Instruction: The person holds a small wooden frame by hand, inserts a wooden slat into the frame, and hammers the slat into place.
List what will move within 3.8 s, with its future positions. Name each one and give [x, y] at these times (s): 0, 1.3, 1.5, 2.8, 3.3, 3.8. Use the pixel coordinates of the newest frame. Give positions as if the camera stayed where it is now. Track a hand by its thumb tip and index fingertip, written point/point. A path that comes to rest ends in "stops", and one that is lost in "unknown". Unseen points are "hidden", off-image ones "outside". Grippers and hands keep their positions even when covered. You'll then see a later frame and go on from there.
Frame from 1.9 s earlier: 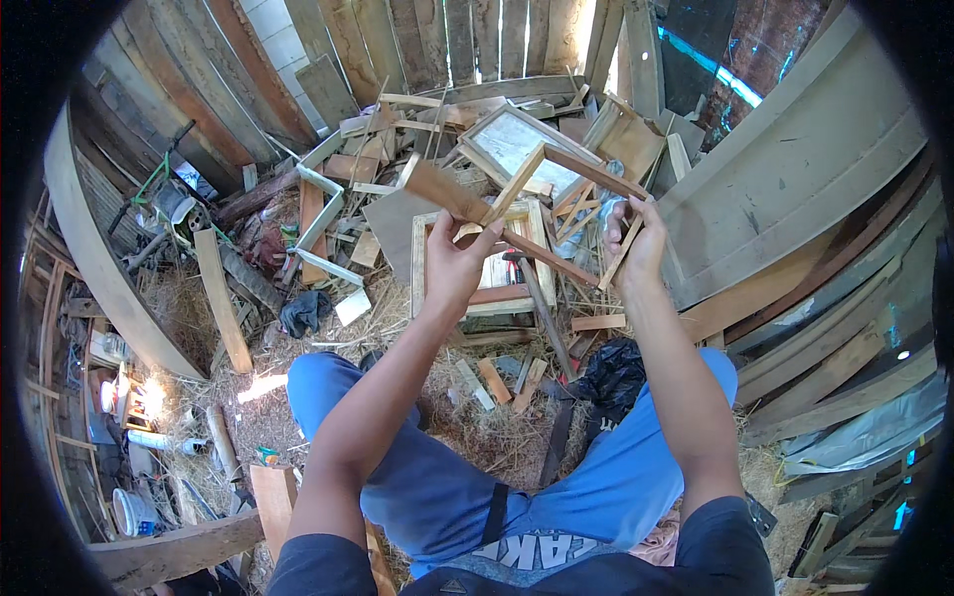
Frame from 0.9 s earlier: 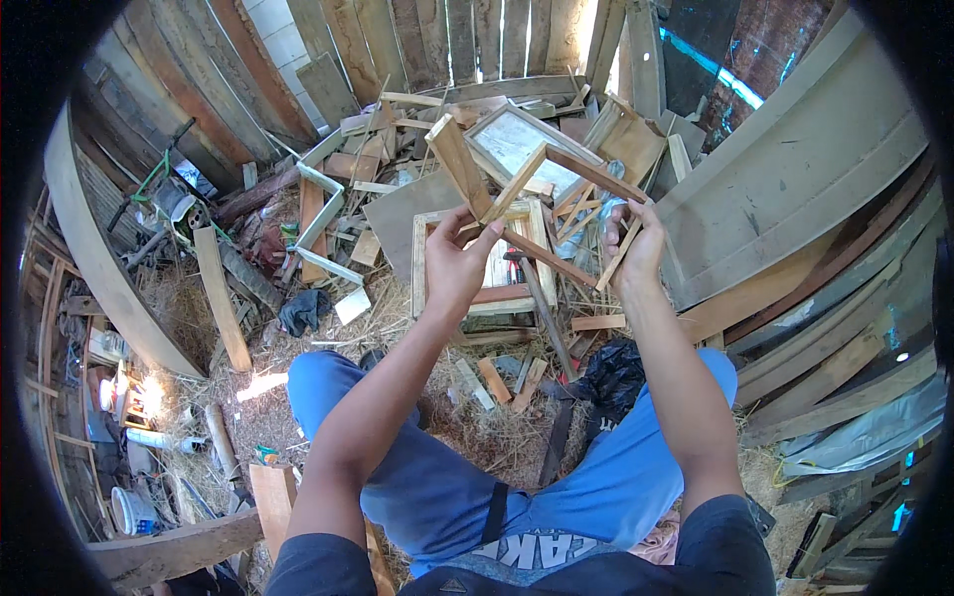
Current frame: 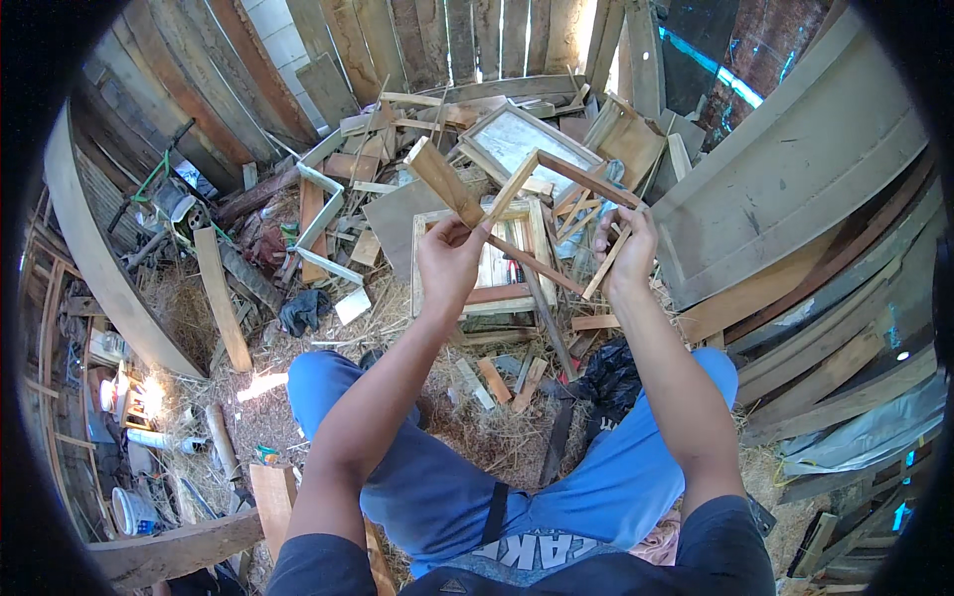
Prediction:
tan wood-grain slat: [444, 182] [446, 183] [444, 186] [461, 176] [477, 164] [479, 165]
left hand: [488, 220]/[484, 216] [473, 222]/[476, 212] [483, 221]/[477, 213] [500, 229]/[489, 220] [495, 238]/[496, 213] [494, 240]/[497, 215]

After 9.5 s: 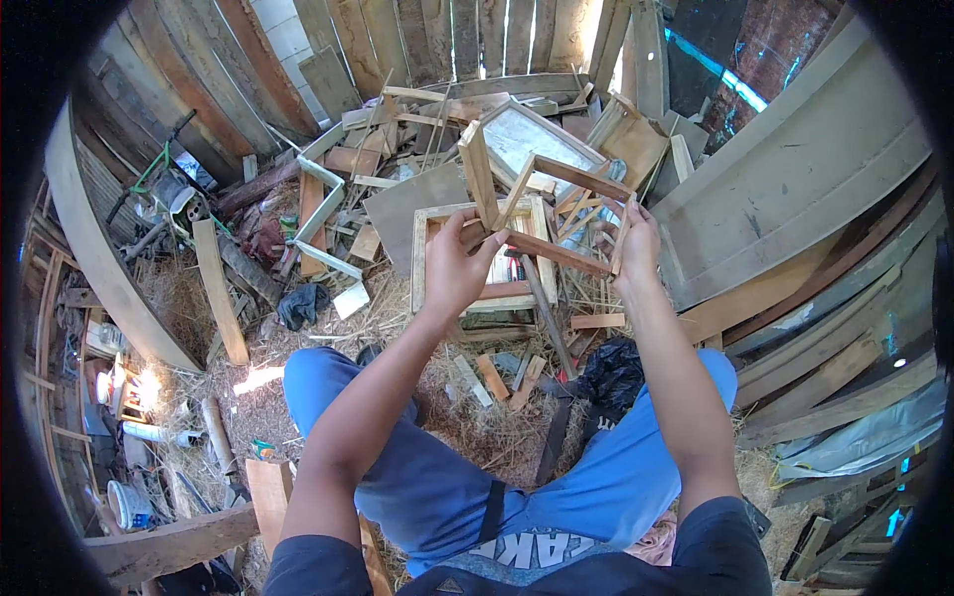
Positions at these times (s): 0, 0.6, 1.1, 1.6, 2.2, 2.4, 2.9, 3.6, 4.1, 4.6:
small square wooden frame: [568, 213] [568, 214] [569, 210] [563, 217] [563, 211] [564, 214] [566, 210] [562, 244] [552, 263] [531, 240]
tan wood-grain slat: [479, 176] [480, 176] [480, 165] [462, 156] [453, 153] [471, 157] [483, 158] [497, 168] [493, 167] [501, 179]
left hand: [505, 233]/[485, 213] [504, 238]/[488, 213] [494, 225]/[486, 206] [481, 213]/[478, 207] [477, 206]/[472, 206] [487, 211]/[480, 211] [487, 213]/[479, 219] [494, 224]/[499, 217] [479, 201]/[495, 211] [494, 209]/[491, 214]
right hand: [635, 198]/[626, 198] [637, 197]/[626, 197] [634, 197]/[627, 199] [631, 198]/[621, 196] [635, 196]/[619, 196] [635, 194]/[618, 194] [631, 196]/[615, 194] [587, 217]/[573, 222] [574, 222]/[556, 230] [561, 195]/[538, 199]

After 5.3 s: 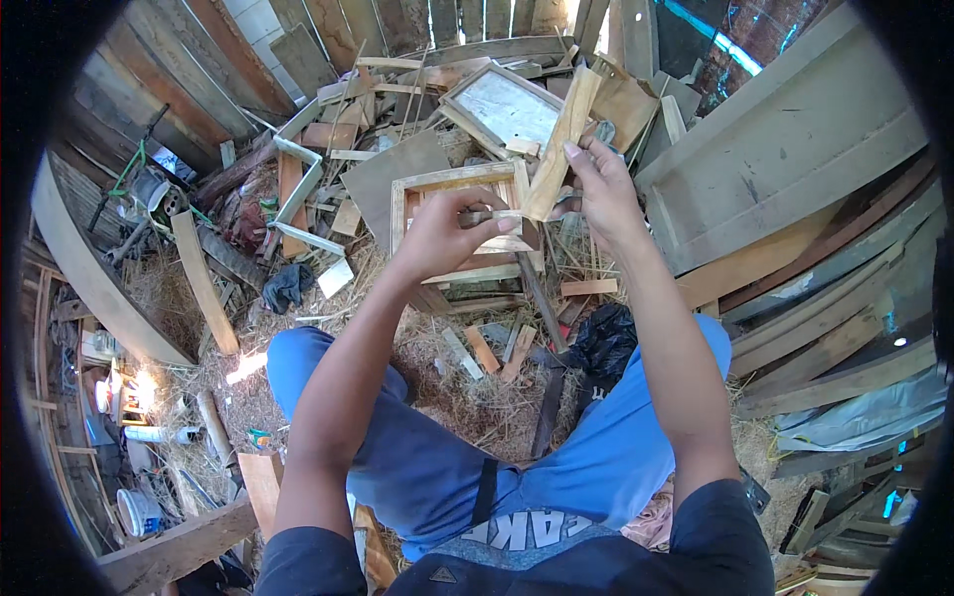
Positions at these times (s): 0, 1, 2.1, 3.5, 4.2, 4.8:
small square wooden frame: [489, 232] [466, 254] [465, 251] [446, 234] [447, 261] [445, 262]
tan wood-grain slat: [562, 143] [522, 176] [520, 186] [517, 182] [508, 231] [509, 229]
left hand: [509, 223]/[496, 207] [495, 252]/[494, 221] [502, 255]/[510, 216] [462, 211]/[469, 192] [463, 211]/[467, 207] [463, 227]/[465, 211]
right hand: [561, 147]/[554, 139] [518, 190]/[516, 176] [513, 200]/[514, 196] [517, 194]/[515, 184] [509, 242]/[518, 232] [507, 236]/[522, 224]

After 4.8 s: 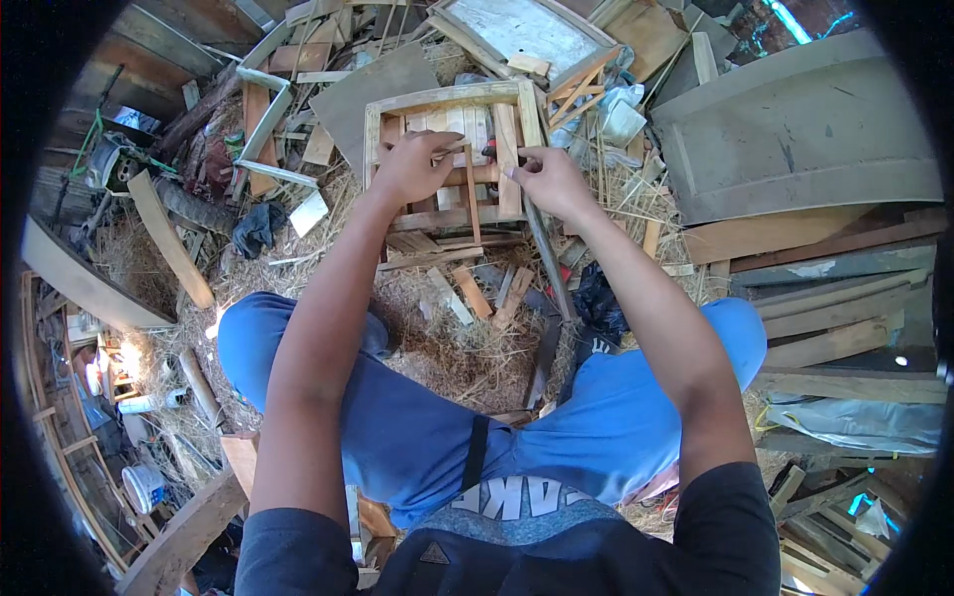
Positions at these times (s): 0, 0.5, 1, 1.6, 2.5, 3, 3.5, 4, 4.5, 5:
small square wooden frame: [429, 197] [423, 199] [425, 205] [425, 205] [425, 205] [425, 205] [425, 205] [423, 206] [407, 200] [466, 161]
pale cream wooden slat: [450, 297] [450, 297] [450, 297] [446, 294] [454, 296] [459, 291] [455, 318] [499, 164] [509, 109] [544, 129]
left hand: [451, 158]/[454, 137] [439, 155]/[428, 134] [439, 311]/[431, 307] [424, 301]/[421, 281] [440, 272]/[432, 267] [422, 273]/[422, 265] [386, 254]/[396, 261] [388, 211]/[373, 198] [355, 208]/[340, 166] [421, 186]/[383, 121]
right hand: [505, 170]/[522, 155] [500, 184]/[503, 164] [479, 318]/[483, 311] [455, 306]/[457, 293] [461, 301]/[462, 289] [481, 304]/[478, 285] [499, 320]/[483, 303] [548, 198]/[543, 174] [551, 156]/[554, 135] [557, 166]/[569, 161]

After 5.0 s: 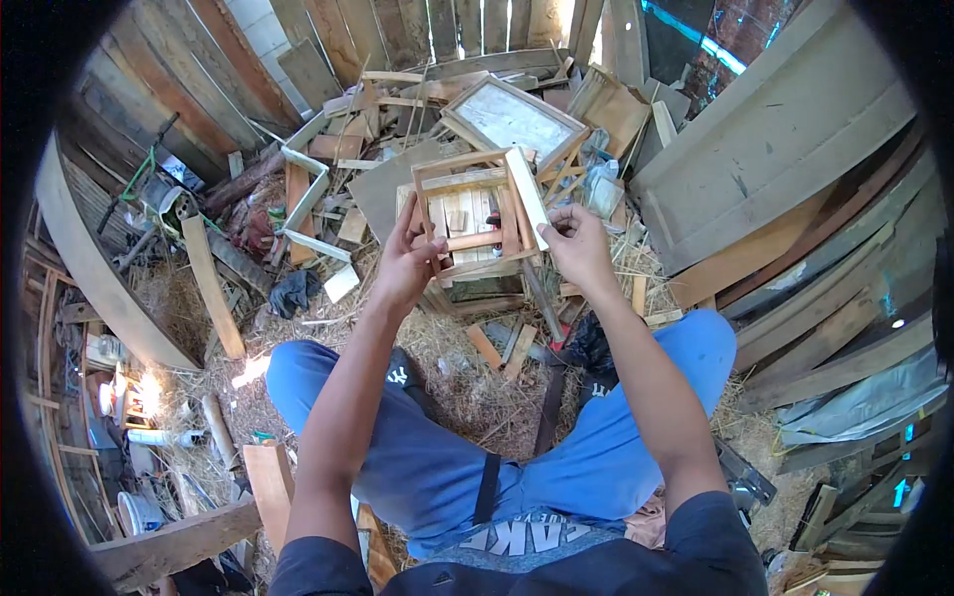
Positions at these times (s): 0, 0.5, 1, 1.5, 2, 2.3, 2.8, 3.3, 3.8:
small square wooden frame: [473, 213] [471, 211] [469, 211] [487, 238] [497, 253] [494, 255] [505, 275] [423, 231] [422, 225]
pale cream wooden slat: [529, 197] [526, 190] [526, 189] [539, 184] [516, 191] [526, 189] [546, 198] [537, 209] [514, 218]
left hand: [442, 240]/[415, 194] [450, 237]/[419, 195] [450, 241]/[418, 195] [450, 252]/[439, 207] [462, 261]/[461, 211] [458, 253]/[455, 214] [475, 265]/[475, 234] [390, 231]/[381, 214] [400, 228]/[385, 210]
right hand: [540, 222]/[549, 219] [540, 215]/[551, 212] [540, 215]/[552, 213] [559, 194]/[562, 186] [554, 200]/[556, 189] [557, 194]/[558, 180] [564, 186]/[569, 169] [554, 216]/[553, 212] [517, 231]/[531, 220]

